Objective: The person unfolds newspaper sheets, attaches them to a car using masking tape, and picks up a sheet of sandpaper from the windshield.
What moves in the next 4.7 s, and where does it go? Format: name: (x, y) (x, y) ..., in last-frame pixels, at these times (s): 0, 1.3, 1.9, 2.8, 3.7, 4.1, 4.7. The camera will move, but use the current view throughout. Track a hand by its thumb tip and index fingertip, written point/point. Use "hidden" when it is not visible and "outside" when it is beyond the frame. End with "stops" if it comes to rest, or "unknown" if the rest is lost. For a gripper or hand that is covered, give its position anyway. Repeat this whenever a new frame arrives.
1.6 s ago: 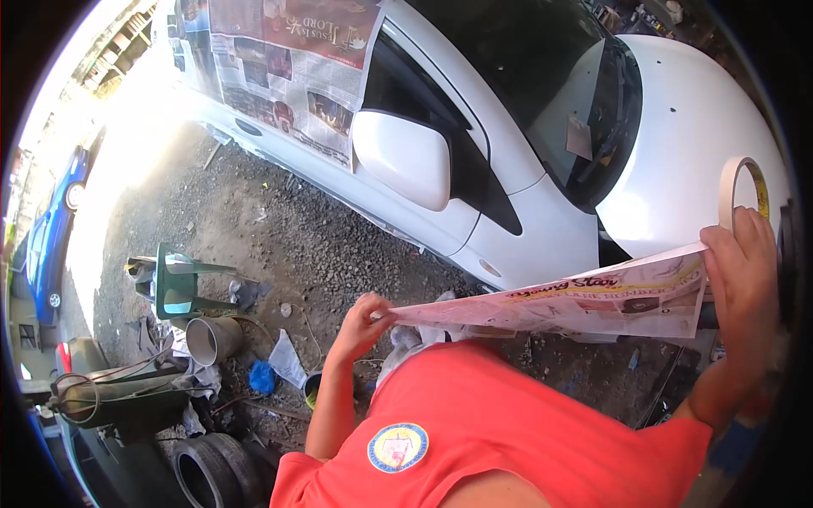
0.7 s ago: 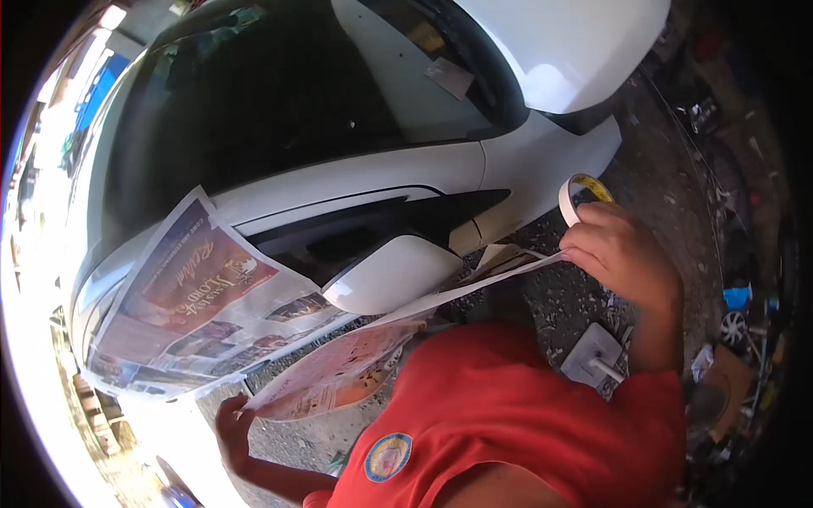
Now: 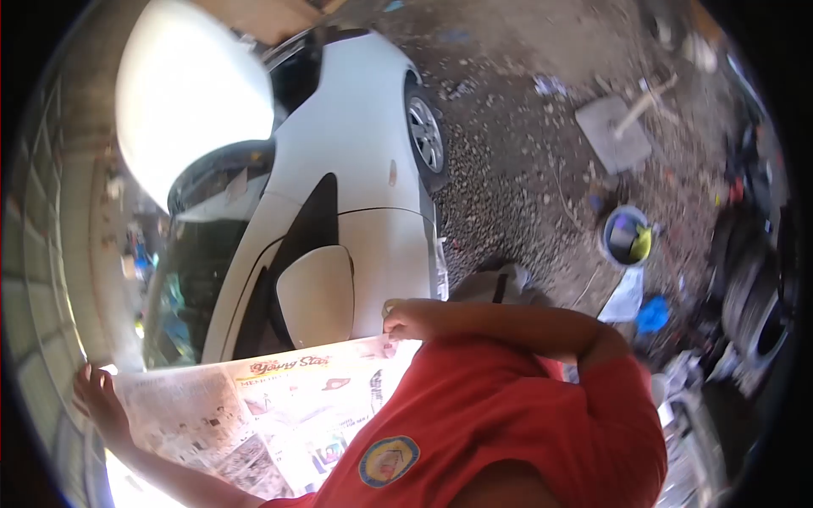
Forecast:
Young Star newspaper sheet: (260, 419) (324, 288) (346, 295) (372, 288) stops
roll of masking tape: (394, 309) hidden (394, 390) stops
left hand: (99, 378)/(93, 370) (380, 200)/(379, 189) (376, 194)/(383, 184) (373, 196)/(383, 187) (381, 201)/(391, 192) (382, 200)/(392, 190) (384, 211)/(392, 207)
right hand: (391, 336)/(391, 333) (375, 382)/(371, 391) stops

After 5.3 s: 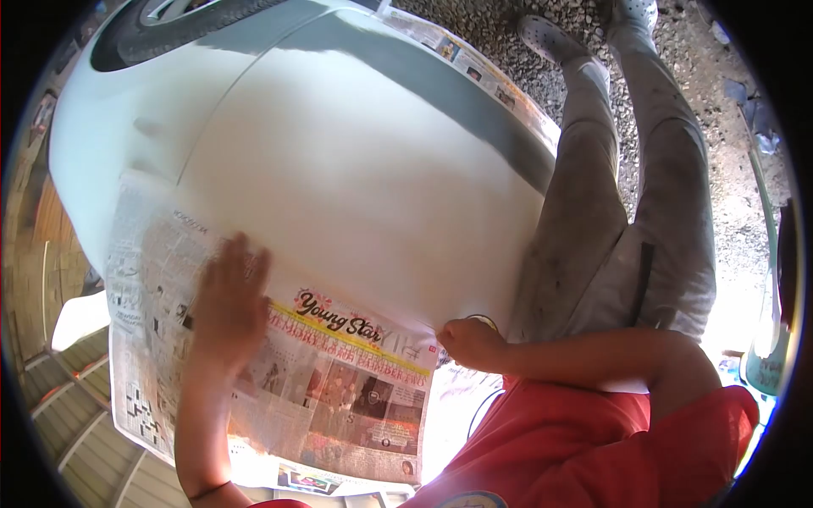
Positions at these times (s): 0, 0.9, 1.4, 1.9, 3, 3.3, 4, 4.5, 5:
Young Star newspaper sheet: (267, 368) (221, 376) (232, 378) (271, 404) (218, 402) (177, 396) (177, 349) (173, 333) (193, 358)
roll of masking tape: (478, 326) hidden hidden (398, 428) (154, 385) (62, 269) (199, 186) (196, 179) (194, 157)
left hand: (259, 295)/(261, 249) (354, 399)/(336, 371) (436, 358)/(416, 324) (357, 422)/(331, 392) (254, 434)/(250, 408) (99, 360)/(94, 343) (129, 256)/(125, 258) (127, 247)/(135, 255) (163, 280)/(177, 277)
right hand: (443, 335)/(448, 346) (447, 342)/(467, 351) (590, 278)/(595, 268) (370, 417)/(335, 358) (196, 414)/(184, 391) (98, 308)/(97, 287) (197, 240)/(197, 190) (196, 228)/(191, 178) (196, 201)/(192, 175)

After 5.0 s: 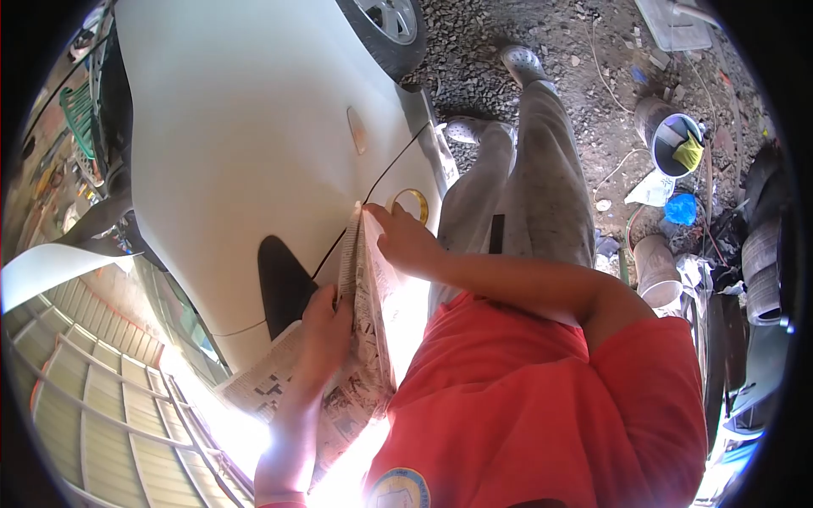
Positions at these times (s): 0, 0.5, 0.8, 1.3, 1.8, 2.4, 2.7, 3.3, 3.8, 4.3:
Young Star newspaper sheet: (353, 368) (350, 358) (358, 370) (358, 367) (359, 370) (347, 391) (327, 406) (333, 389) (282, 401) (287, 419)
roll of masking tape: (409, 208) (408, 200) (407, 195) (401, 186) (389, 192) (377, 202) (374, 206) (380, 195) (368, 222) (340, 253)
left hand: (345, 292)/(340, 291) (342, 231)/(333, 243) (353, 265)/(356, 280) (341, 250)/(361, 264) (339, 257)/(355, 268) (350, 321)/(336, 313) (284, 393)/(263, 369) (261, 453)/(245, 440) (220, 472)/(206, 467) (220, 459)/(219, 457)
right hand: (386, 236)/(370, 206) (388, 229)/(369, 206) (388, 224)/(368, 207) (389, 221)/(364, 212) (388, 231)/(355, 232) (381, 247)/(343, 243) (381, 250)/(339, 245) (389, 235)/(354, 219) (376, 256)/(358, 231) (345, 300)/(329, 287)

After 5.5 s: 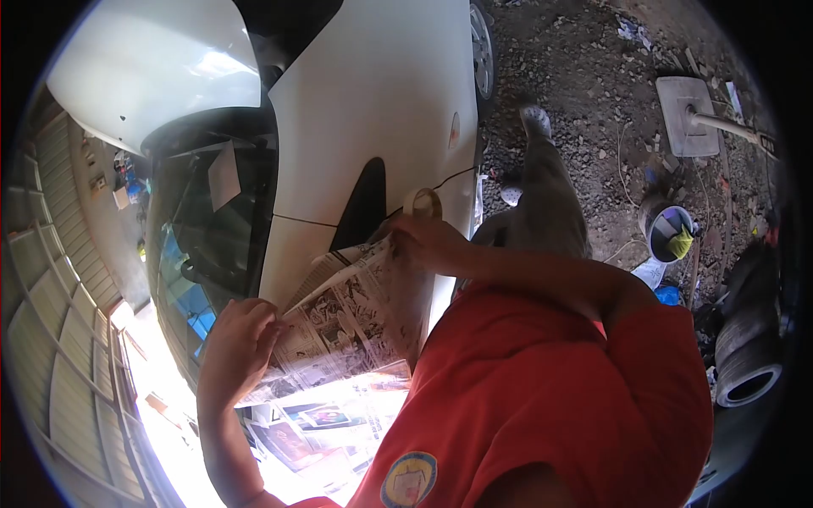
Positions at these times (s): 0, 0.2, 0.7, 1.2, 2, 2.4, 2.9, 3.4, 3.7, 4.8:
Young Star newspaper sheet: (337, 337) (335, 339) (331, 339) (321, 332) (321, 319) (316, 329) (310, 333) (328, 337) stops
roll of masking tape: (423, 207) (420, 212) (423, 207) (419, 212) (406, 212) (391, 212) (408, 206) (427, 189) (450, 173) (448, 190)
left hand: (277, 326)/(269, 321) (281, 299)/(270, 303) (264, 292)/(269, 288) (282, 263)/(291, 240) (285, 239)/(291, 235) (264, 251)/(270, 241) (426, 315)/(406, 277) (392, 265)/(381, 247) (380, 262)/(367, 244) (393, 236)/(378, 224)
right hand: (398, 240)/(389, 228) (392, 247)/(384, 230) (389, 238)/(391, 233) (395, 248)/(385, 236) (368, 248)/(364, 240) (365, 251)/(366, 244) (359, 241)/(375, 232) (380, 230)/(389, 222) (427, 212)/(421, 197) (410, 215)/(414, 212)

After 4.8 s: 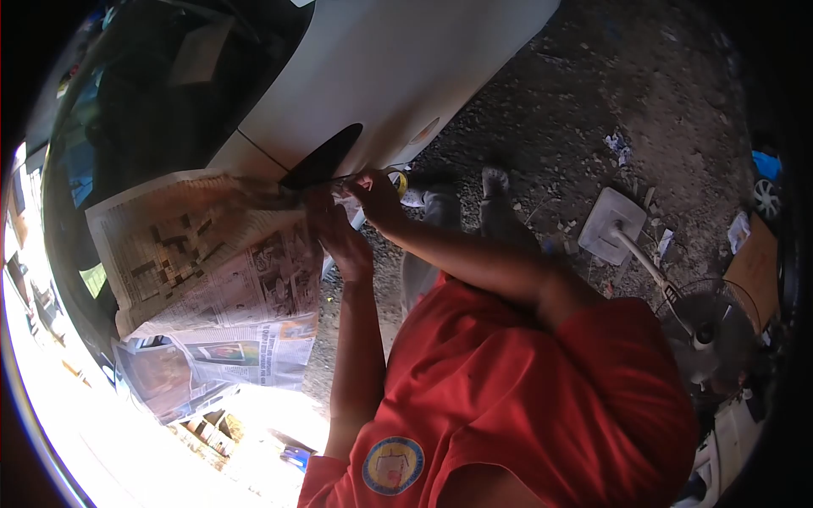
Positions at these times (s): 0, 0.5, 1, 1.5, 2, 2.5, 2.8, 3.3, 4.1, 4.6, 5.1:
Young Star newspaper sheet: (222, 273) (226, 276) (228, 284) (227, 289) (227, 289) (230, 287) stops
roll of masking tape: (395, 183) (410, 184) (368, 193) (359, 181) (363, 181) (361, 187) (372, 175) (389, 213) hidden hidden hidden
left hand: (337, 207)/(326, 186) (338, 211)/(316, 185) (338, 205)/(329, 188) (348, 205)/(340, 203) (348, 205)/(340, 206) (337, 207)/(335, 205) (331, 205)/(332, 198) (330, 202)/(326, 194) (325, 207)/(324, 194) (322, 210)/(317, 187) (347, 213)/(325, 193)
right hand: (349, 186)/(353, 183) (363, 191)/(371, 182) (382, 214)/(369, 199) (368, 202)/(360, 193) (370, 208)/(358, 194) (371, 211)/(361, 198) (371, 198)/(372, 183) (349, 184)/(358, 180) (312, 188)/(324, 181) (332, 179)/(328, 178) (415, 200)/(413, 185)

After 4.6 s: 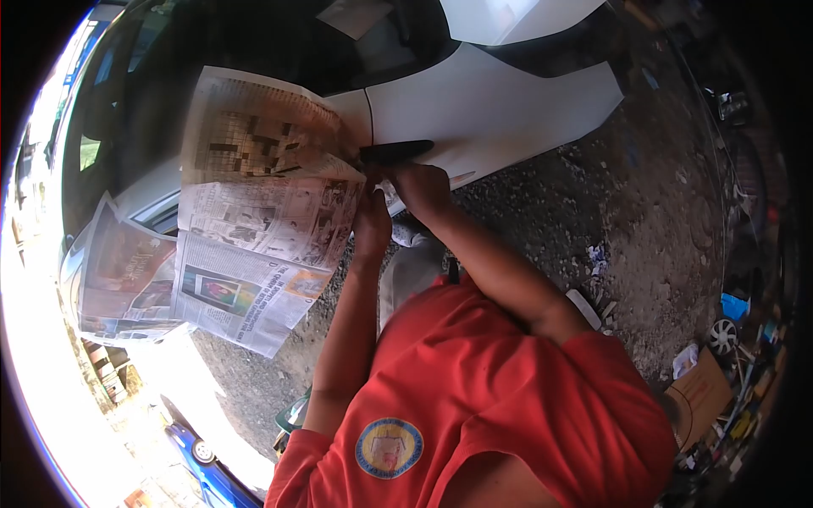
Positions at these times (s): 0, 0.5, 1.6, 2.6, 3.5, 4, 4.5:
roll of masking tape: hidden hidden (445, 223) (444, 220) (419, 193) (415, 189) (412, 188)
left hand: (376, 193)/(380, 173) (394, 206)/(389, 181) (426, 242)/(421, 236) (426, 233)/(420, 225) (389, 182)/(382, 180) stops
right hand: (392, 175)/(387, 172) (447, 222)/(448, 211) (439, 245)/(434, 233) (440, 241)/(439, 230) (427, 213)/(408, 189) (423, 207)/(399, 179) (421, 207)/(398, 177)

